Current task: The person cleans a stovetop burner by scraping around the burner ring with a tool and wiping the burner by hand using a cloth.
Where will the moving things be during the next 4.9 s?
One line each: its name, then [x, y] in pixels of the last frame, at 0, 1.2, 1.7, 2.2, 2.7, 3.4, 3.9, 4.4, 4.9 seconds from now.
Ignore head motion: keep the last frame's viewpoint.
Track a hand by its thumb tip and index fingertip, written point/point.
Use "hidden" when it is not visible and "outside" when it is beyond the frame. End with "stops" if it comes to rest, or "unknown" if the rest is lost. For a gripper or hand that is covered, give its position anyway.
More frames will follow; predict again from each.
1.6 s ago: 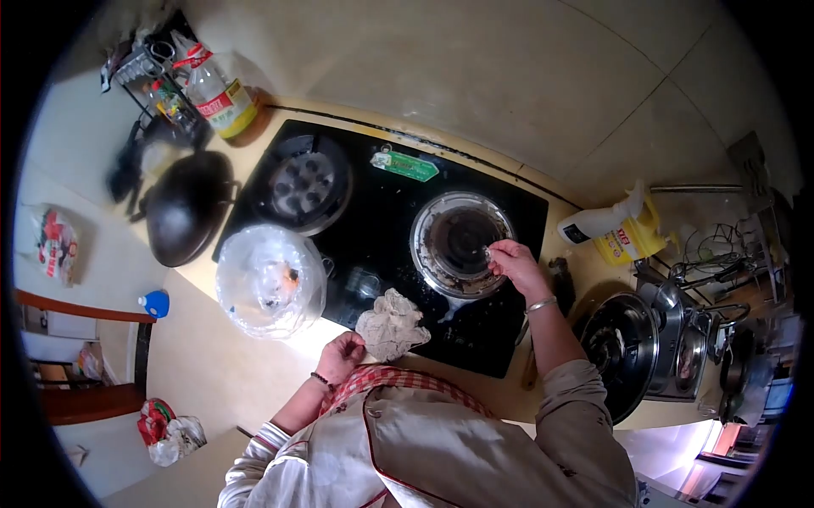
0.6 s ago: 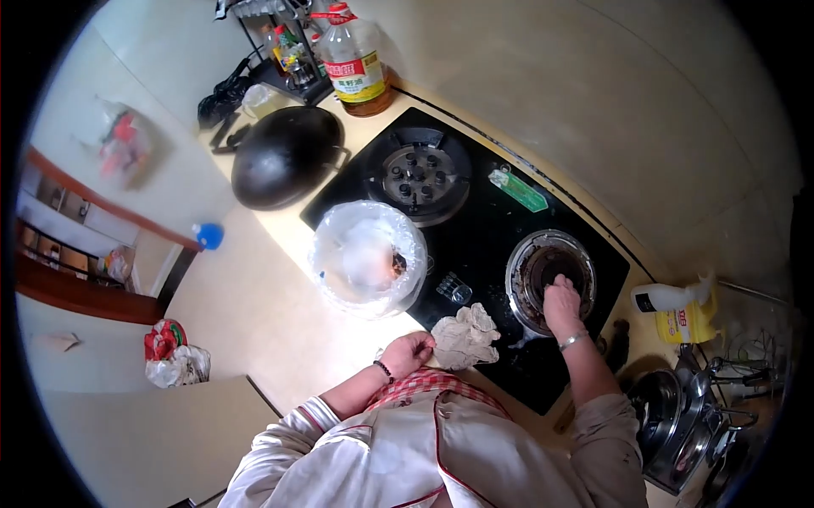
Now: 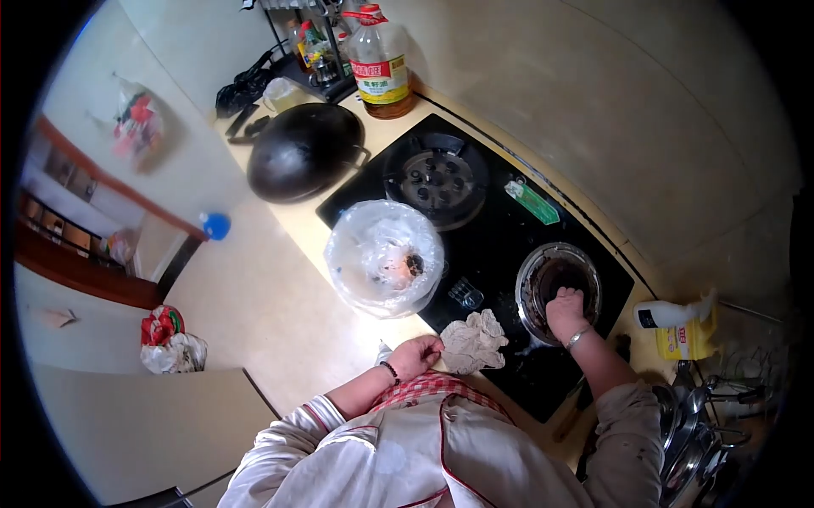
small thin metal scraping tool: [563, 288] [586, 296] [574, 276] [574, 277] [575, 274] [577, 290] [571, 304] [569, 306] [564, 307]
right hand: [559, 311]/[560, 308] [590, 294]/[587, 290] [578, 278]/[578, 273] [577, 290]/[575, 283] [577, 287]/[574, 283] [580, 299]/[579, 297] [574, 308]/[573, 305] [569, 306]/[576, 310] [563, 308]/[568, 307]

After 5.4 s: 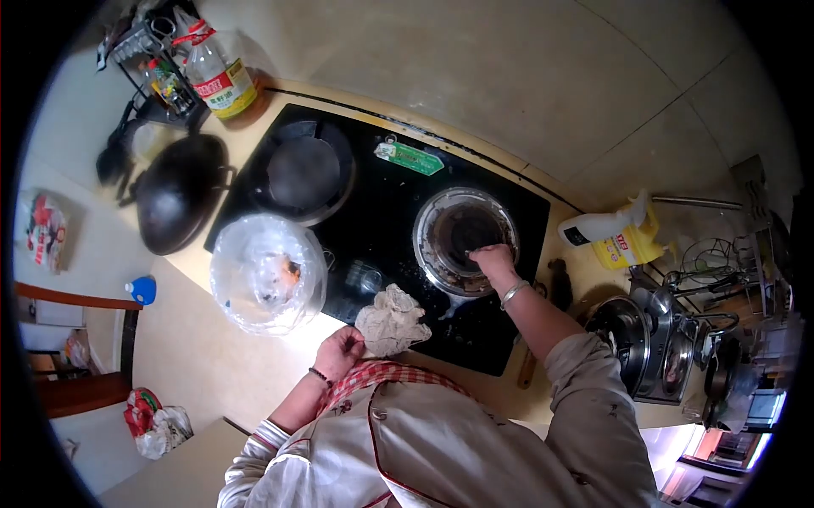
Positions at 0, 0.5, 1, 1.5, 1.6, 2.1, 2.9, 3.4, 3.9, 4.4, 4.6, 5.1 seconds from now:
small thin metal scraping tool: [469, 254] [467, 250] [466, 241] [455, 219] [457, 220] [462, 222] [463, 225] [461, 225] [454, 236] [458, 225] [455, 237] [459, 248]
right hand: [467, 253]/[473, 256] [468, 253]/[479, 261] [470, 242]/[467, 239] [448, 233]/[451, 229] [447, 234]/[449, 230] [456, 229]/[460, 227] [456, 230]/[460, 226] [457, 229]/[461, 223] [455, 238]/[455, 232] [459, 229]/[460, 223] [455, 238]/[454, 231] [459, 249]/[458, 244]

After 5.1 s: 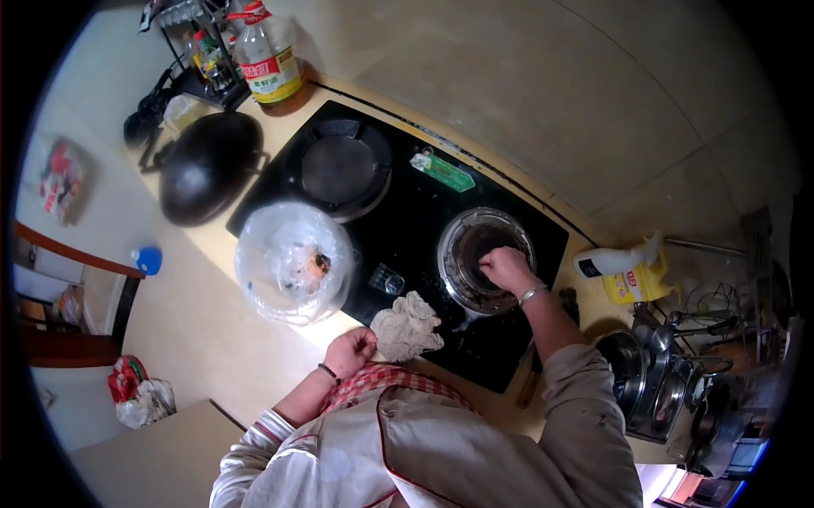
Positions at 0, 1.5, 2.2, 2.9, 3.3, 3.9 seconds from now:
small thin metal scraping tool: [482, 265] [506, 237] [503, 253] [500, 270] [494, 273] [510, 268]
right hand: [482, 266]/[481, 262] [505, 253]/[505, 251] [508, 265]/[509, 262] [503, 270]/[507, 267] [495, 274]/[507, 265] [508, 270]/[511, 274]

